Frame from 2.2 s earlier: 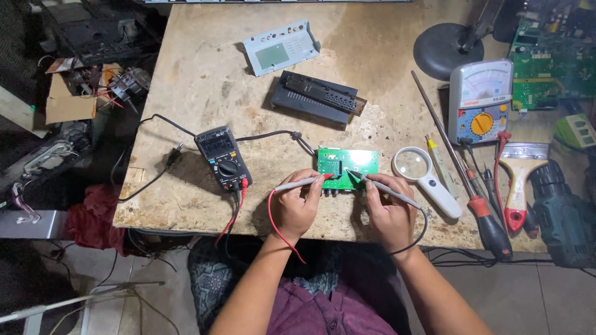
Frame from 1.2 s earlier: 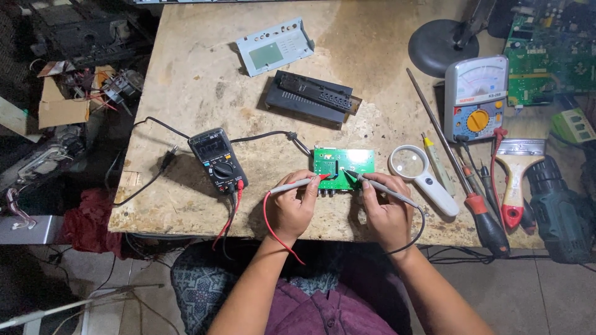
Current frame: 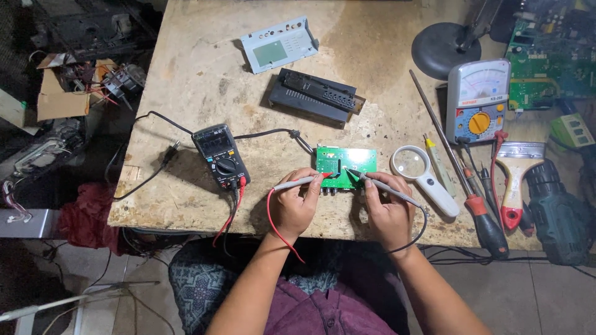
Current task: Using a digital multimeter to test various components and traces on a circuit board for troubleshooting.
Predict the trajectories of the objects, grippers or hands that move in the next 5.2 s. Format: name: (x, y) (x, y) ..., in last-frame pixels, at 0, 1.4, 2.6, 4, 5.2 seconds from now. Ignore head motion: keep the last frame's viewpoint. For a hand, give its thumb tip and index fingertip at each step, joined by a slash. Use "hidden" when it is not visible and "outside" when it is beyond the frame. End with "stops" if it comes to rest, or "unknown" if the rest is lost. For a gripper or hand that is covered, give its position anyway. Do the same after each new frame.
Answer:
black-tipped multimeter probe: (385, 187) (386, 189) (389, 190) (389, 191) (405, 187)
left hand: (321, 175)/(318, 177) (313, 175)/(311, 175) stops
right hand: (368, 181)/(368, 174) (372, 182)/(371, 176) (371, 183)/(371, 179) (372, 184)/(373, 179) (396, 174)/(394, 163)

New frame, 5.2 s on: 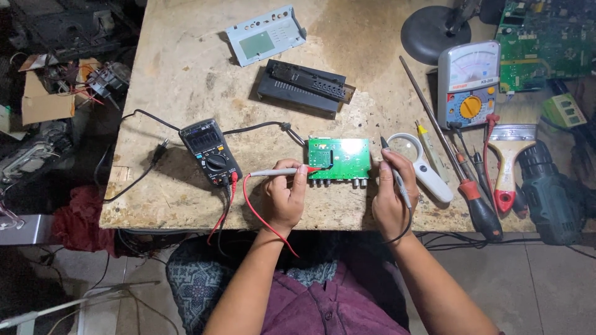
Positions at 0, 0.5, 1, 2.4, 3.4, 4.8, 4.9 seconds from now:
red-tipped multimeter probe: (281, 172) (282, 171) (281, 172) (266, 168) stops
left hand: (300, 167)/(300, 170) (301, 166)/(301, 170) (301, 164)/(301, 167) (281, 161)/(289, 165) stops
right hand: (387, 162)/(385, 151) (385, 163)/(384, 153) (382, 168)/(379, 156) (374, 178)/(380, 169) stops

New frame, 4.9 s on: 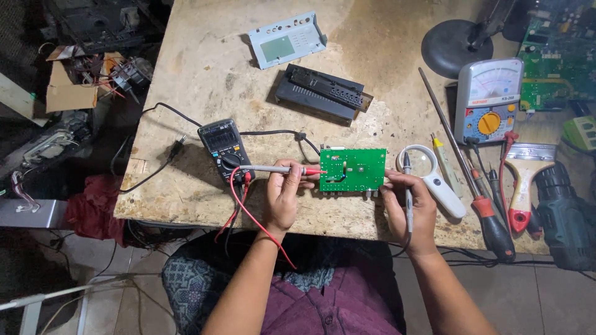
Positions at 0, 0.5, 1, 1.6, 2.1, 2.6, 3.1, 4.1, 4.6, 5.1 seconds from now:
red-tipped multimeter probe: (281, 169) (282, 169) (283, 169) (284, 170) (284, 170) (284, 170) (285, 170) (285, 171) (289, 170) (296, 193)
left hand: (295, 165)/(303, 169) (298, 165)/(304, 169) (298, 166)/(303, 168) (301, 167)/(305, 170) (301, 166)/(305, 171) (301, 166)/(305, 170) (303, 167)/(306, 172) (301, 166)/(306, 170) (303, 166)/(307, 172) (317, 196)/(320, 199)

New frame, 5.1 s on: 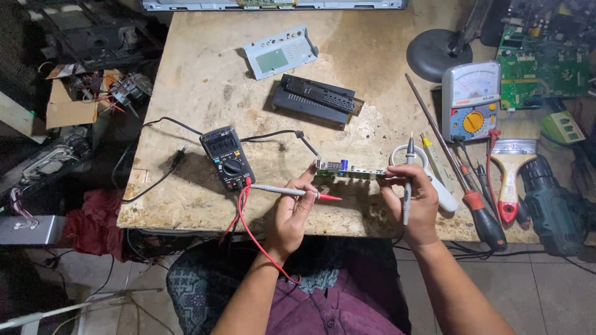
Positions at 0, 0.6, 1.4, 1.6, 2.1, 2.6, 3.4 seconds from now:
small green circuit board: (350, 170) (340, 195) (342, 175) stops
red-tipped multimeter probe: (294, 192) (281, 218) (285, 194) stops
black-tipped multimeter probe: (408, 181) (390, 216) (396, 195) stops
left hand: (314, 193)/(317, 197) (295, 218)/(302, 224) (301, 194)/(304, 199) stops
right hand: (381, 181)/(390, 170) (368, 217)/(369, 209) (368, 196)/(375, 184) stops

